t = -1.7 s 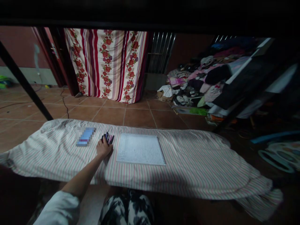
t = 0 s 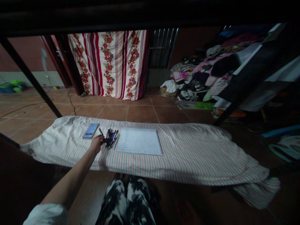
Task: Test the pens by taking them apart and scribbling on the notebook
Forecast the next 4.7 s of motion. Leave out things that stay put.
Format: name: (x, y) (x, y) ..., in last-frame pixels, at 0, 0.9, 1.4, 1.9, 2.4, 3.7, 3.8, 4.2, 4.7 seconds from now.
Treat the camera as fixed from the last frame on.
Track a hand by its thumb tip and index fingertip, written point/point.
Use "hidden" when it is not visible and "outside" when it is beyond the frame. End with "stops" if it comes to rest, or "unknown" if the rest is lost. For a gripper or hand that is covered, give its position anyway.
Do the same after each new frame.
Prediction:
black pen barrel: (102, 134) (130, 147) (131, 134) (131, 134) (131, 137) (131, 135) (132, 136) (134, 137) (136, 137)
left hand: (107, 133)/(108, 133) (134, 149)/(128, 145) (135, 135)/(132, 133) (134, 134)/(133, 133) (134, 136)/(133, 136) (135, 135)/(134, 134) (136, 136)/(135, 135) (137, 137)/(136, 135) (135, 139)/(136, 138)
right hand: (186, 203)/(184, 199) (144, 150)/(144, 150) (141, 131)/(141, 134) (140, 133)/(141, 135) (140, 136)/(140, 138) (143, 133)/(141, 138) (143, 133)/(141, 139) (144, 134)/(143, 141) (146, 134)/(146, 140)

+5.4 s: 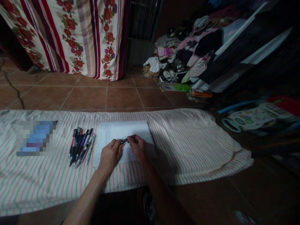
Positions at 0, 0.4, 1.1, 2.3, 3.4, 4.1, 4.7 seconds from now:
left hand: (123, 145)/(124, 141) (123, 145)/(125, 145) (122, 145)/(124, 139) (122, 147)/(123, 150) (125, 147)/(127, 148) (126, 148)/(127, 145) (128, 147)/(130, 151)
right hand: (128, 137)/(129, 142) (129, 137)/(131, 143) (134, 133)/(134, 142) (131, 137)/(133, 145) (134, 135)/(133, 143) stops

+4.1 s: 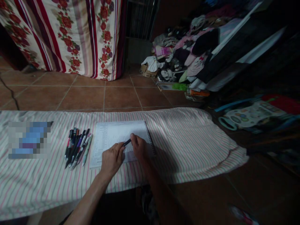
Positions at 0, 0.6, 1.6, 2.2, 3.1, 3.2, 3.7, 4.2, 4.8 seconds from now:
left hand: (123, 148)/(125, 145) (125, 147)/(127, 151) (122, 147)/(122, 143) (125, 147)/(127, 148) (124, 147)/(124, 146) (123, 147)/(124, 146) (120, 147)/(120, 145) stops
right hand: (132, 134)/(132, 145) (131, 135)/(131, 143) (131, 134)/(128, 135) (133, 134)/(130, 131) (135, 133)/(132, 132) (136, 132)/(133, 131) (136, 132)/(134, 132) (135, 133)/(134, 132) (139, 133)/(137, 131)

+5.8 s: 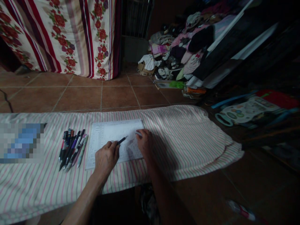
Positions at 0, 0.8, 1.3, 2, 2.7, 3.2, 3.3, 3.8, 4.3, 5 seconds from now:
black pen barrel: (119, 142) (119, 141) (120, 142) (117, 144) (115, 146) (118, 146) (118, 146) (118, 146) (117, 147) (116, 148)
thin ink refill: hidden hidden (129, 138) (130, 138) (127, 134) (127, 139) (127, 139) (124, 143) stops
left hand: (119, 146)/(118, 144) (118, 146)/(117, 143) (119, 146)/(119, 142) (116, 148)/(115, 143) (113, 150)/(114, 145) (116, 150)/(117, 145) stops
right hand: (138, 135)/(136, 131) (138, 133)/(136, 133) (131, 136)/(129, 139) (137, 135)/(137, 137) (136, 133)/(134, 134) (135, 140)/(134, 141) (136, 140)/(134, 141) (129, 143)/(127, 141) (127, 147)/(125, 144) (129, 145)/(128, 144)

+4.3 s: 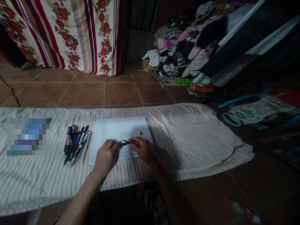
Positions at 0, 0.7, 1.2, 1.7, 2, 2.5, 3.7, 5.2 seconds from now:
black pen barrel: (121, 144) (119, 145) hidden hidden hidden hidden (113, 146) (116, 146)
black pen grip sleeve: (126, 143) (129, 143) (132, 140) (142, 130) (143, 129) (142, 131) stops
left hand: (121, 148)/(122, 143) (120, 148)/(121, 144) (120, 148)/(121, 144) (119, 148)/(121, 143) (120, 148)/(122, 144) (118, 148)/(122, 144) (119, 148)/(122, 144) (113, 146)/(116, 141)
right hand: (131, 145)/(129, 141) (133, 143)/(131, 142) (136, 141)/(136, 139) (145, 132)/(144, 131) (146, 131)/(146, 130) (143, 132)/(144, 130) (137, 138)/(135, 135) (135, 140)/(134, 141)

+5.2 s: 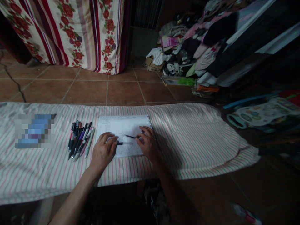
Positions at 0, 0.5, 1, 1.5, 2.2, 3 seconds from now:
right hand: (137, 138)/(136, 139) (138, 138)/(137, 138) (138, 137)/(137, 139) (136, 137)/(135, 133) (136, 138)/(134, 136) (136, 140)/(132, 136)

